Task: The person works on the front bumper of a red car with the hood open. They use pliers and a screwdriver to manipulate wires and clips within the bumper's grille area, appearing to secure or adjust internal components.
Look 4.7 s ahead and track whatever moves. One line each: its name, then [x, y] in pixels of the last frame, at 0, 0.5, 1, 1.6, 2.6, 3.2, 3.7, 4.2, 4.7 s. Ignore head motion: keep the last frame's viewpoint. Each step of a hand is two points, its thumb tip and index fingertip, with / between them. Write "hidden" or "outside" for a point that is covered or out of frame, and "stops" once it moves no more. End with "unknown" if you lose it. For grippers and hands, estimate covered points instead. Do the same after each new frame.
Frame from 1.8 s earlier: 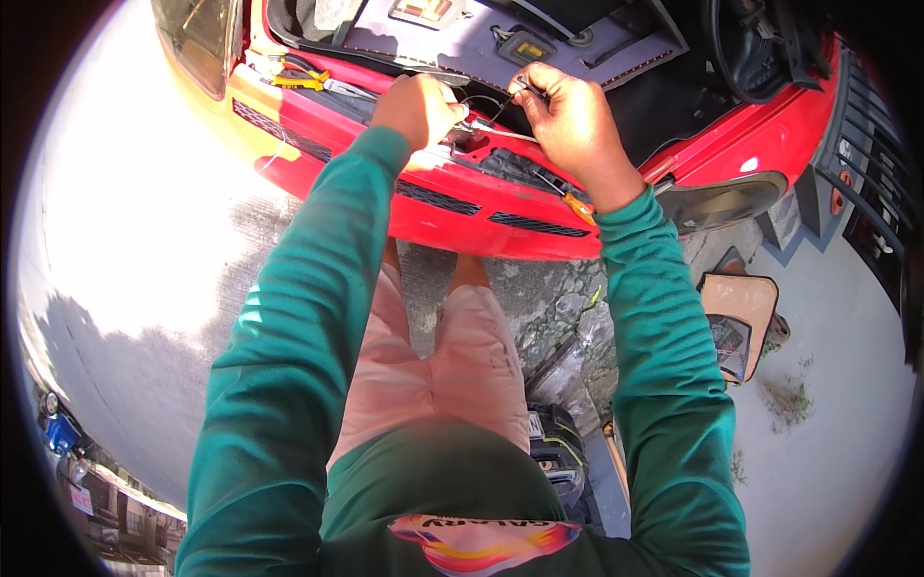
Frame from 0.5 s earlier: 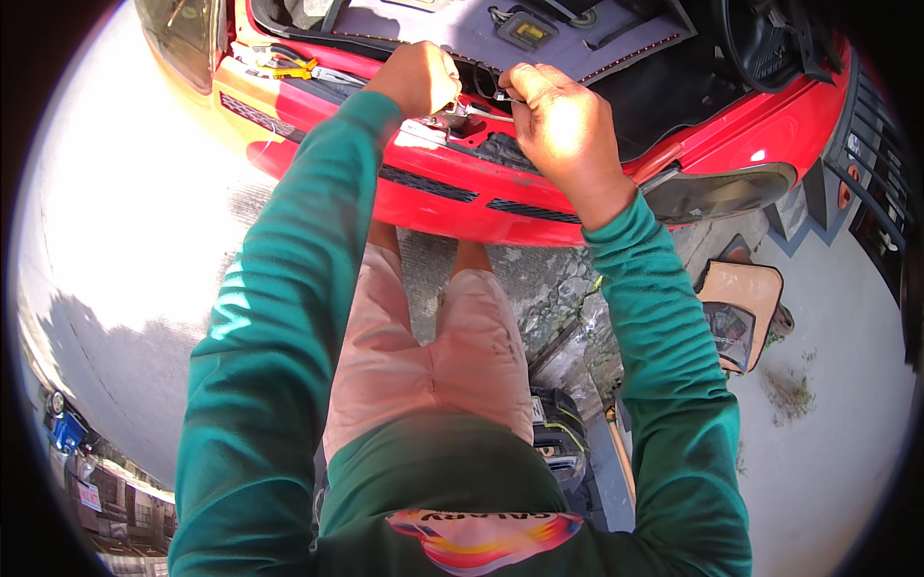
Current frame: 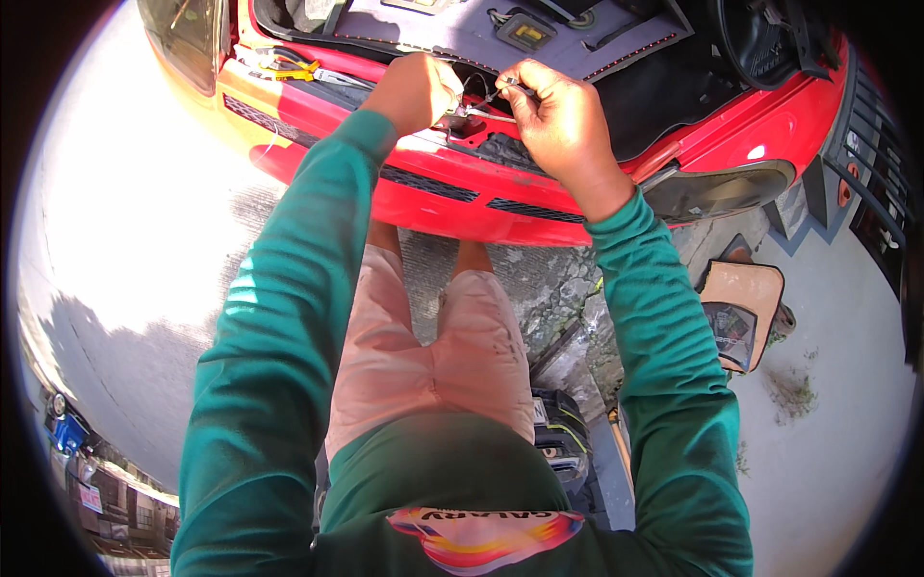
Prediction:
black zip tie: [478, 76] [468, 75] [479, 82] [459, 70] [461, 81] [471, 95] [474, 97] [470, 94] [461, 97]
left hand: [448, 95]/[452, 96] [443, 84]/[445, 69] [454, 93]/[457, 91] [451, 89]/[445, 94] [452, 95]/[443, 85] [450, 98]/[447, 102] [450, 98]/[445, 99] [443, 104]/[438, 101] [437, 102]/[445, 89]
right hand: [509, 92]/[506, 82] [506, 86]/[503, 78] [510, 91]/[502, 80] [484, 76]/[471, 67] [477, 97]/[476, 94] [492, 84]/[486, 84] [486, 87]/[485, 84] [486, 81]/[482, 79] [481, 92]/[479, 90]

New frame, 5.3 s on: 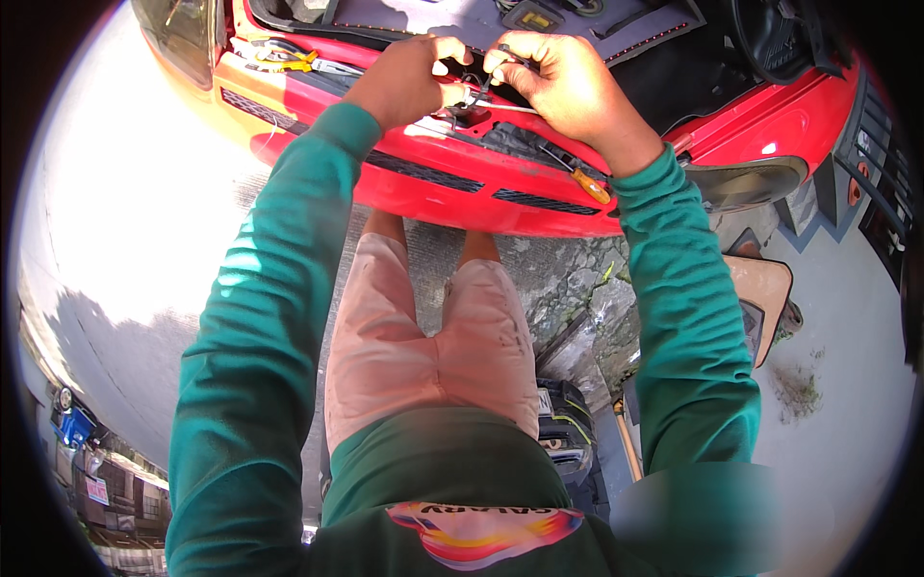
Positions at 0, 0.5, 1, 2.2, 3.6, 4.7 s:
black zip tie: [476, 72] [480, 69] [472, 70] [471, 78] [462, 95] [476, 129]
left hand: [461, 84]/[463, 62] [475, 96]/[477, 65] [459, 85]/[454, 79] [456, 86]/[448, 80] [449, 129]/[446, 120] [460, 123]/[468, 109]
right hand: [500, 69]/[494, 65] [501, 68]/[496, 63] [481, 65]/[479, 57] [497, 65]/[486, 68] [463, 69]/[471, 68] [502, 153]/[487, 142]

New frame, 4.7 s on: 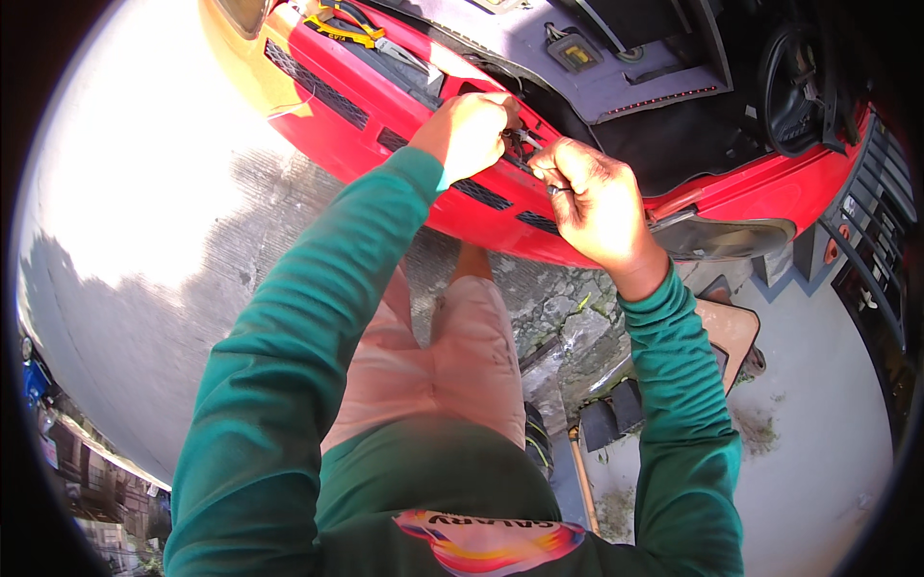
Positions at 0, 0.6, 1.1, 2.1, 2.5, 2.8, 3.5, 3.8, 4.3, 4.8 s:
black zip tie: [525, 150] [513, 140] [512, 106] [523, 118] [528, 95] [531, 92] [531, 90] [531, 82] [523, 70] [518, 77]
metal hood latch: [515, 141] [512, 146] [512, 128] [524, 133] [516, 127] [515, 124] [508, 124] stops
left hand: [503, 139]/[513, 128] [506, 136]/[521, 118] [507, 140]/[504, 128] [511, 136]/[513, 123] [508, 109]/[508, 101] [508, 106]/[506, 102] [508, 103]/[499, 102] [502, 101]/[498, 96] [499, 108]/[491, 96] [502, 96]/[494, 91]
right hand: [554, 179]/[548, 167] [531, 139]/[532, 133] [527, 91]/[526, 92] [540, 110]/[549, 115] [570, 83]/[562, 87] [572, 82]/[565, 85] [572, 82]/[562, 82] [587, 67]/[575, 55] [578, 51]/[567, 39] [572, 56]/[563, 48]

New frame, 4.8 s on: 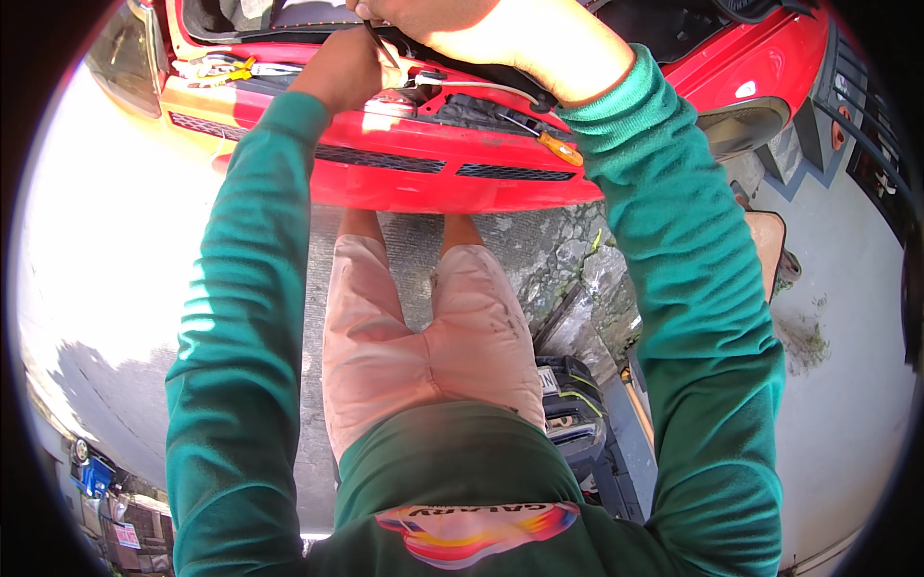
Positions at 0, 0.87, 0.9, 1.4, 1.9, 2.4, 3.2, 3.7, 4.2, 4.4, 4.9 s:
black zip tie: [378, 40] [353, 35] [355, 31] [346, 37] [353, 36] [366, 37] [386, 24] [362, 30] [388, 49] [387, 51] [349, 44]
white cable with black grommet: [517, 91] [517, 91] [517, 91] [517, 91] [416, 85] [406, 91] [414, 87] [410, 89] [457, 92] [457, 94] [469, 85]
left hand: [393, 62]/[388, 61] [401, 76]/[399, 73] [401, 75]/[400, 73] [400, 83]/[398, 86] [397, 78]/[387, 82] [396, 82]/[386, 84] [393, 78]/[392, 75] [384, 71]/[382, 76] [385, 71]/[381, 70] [385, 70]/[379, 69] [387, 77]/[385, 74]
right hand: outside outside outside [411, 32]/[412, 13] [423, 91]/[418, 77] [425, 91]/[412, 81] [431, 87]/[421, 76] [404, 75]/[413, 72] [402, 81]/[414, 74] [404, 83]/[409, 76] [428, 70]/[428, 77]

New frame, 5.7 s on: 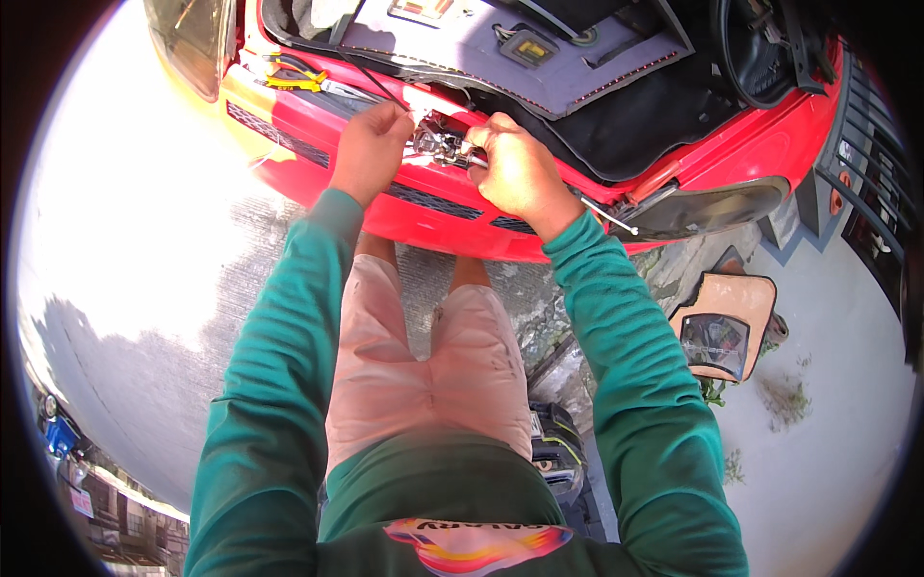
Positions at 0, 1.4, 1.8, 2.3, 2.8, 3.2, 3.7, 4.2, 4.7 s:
white cable with black grommet: [589, 206] [539, 206] [549, 210] stops
metal hood latch: [437, 143] [456, 141] stops
left hand: [414, 122]/[407, 130] [442, 166]/[446, 146] [438, 168]/[445, 144] [432, 160]/[434, 144] [443, 166]/[449, 142] stops
right hand: [478, 169]/[473, 146] [580, 231]/[575, 213] [604, 268]/[600, 265] [624, 285]/[618, 290] [621, 278]/[617, 282] stops

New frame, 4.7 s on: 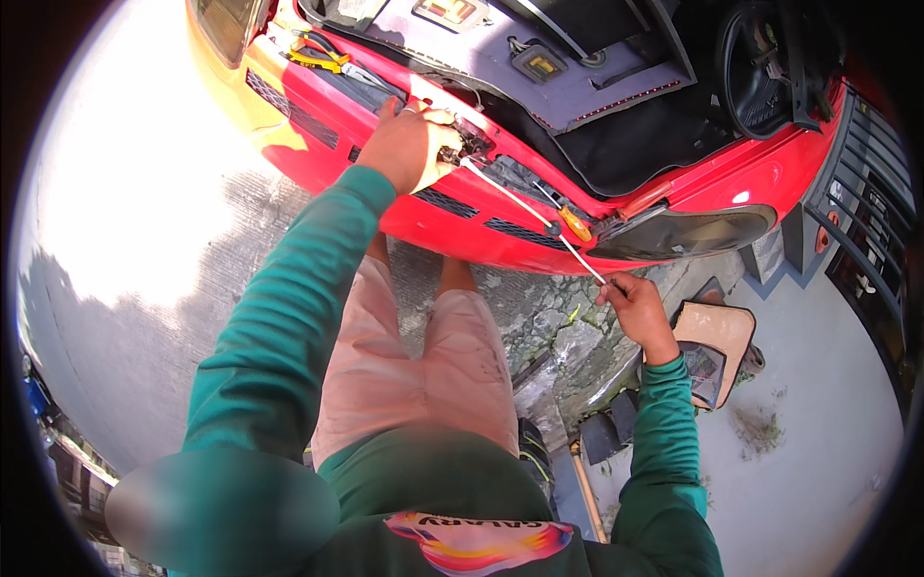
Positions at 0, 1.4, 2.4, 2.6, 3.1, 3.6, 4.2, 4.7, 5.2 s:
left hand: [449, 168]/[452, 145] [450, 171]/[456, 144] [454, 167]/[461, 151] [454, 166]/[466, 149] [458, 159]/[480, 152] stops

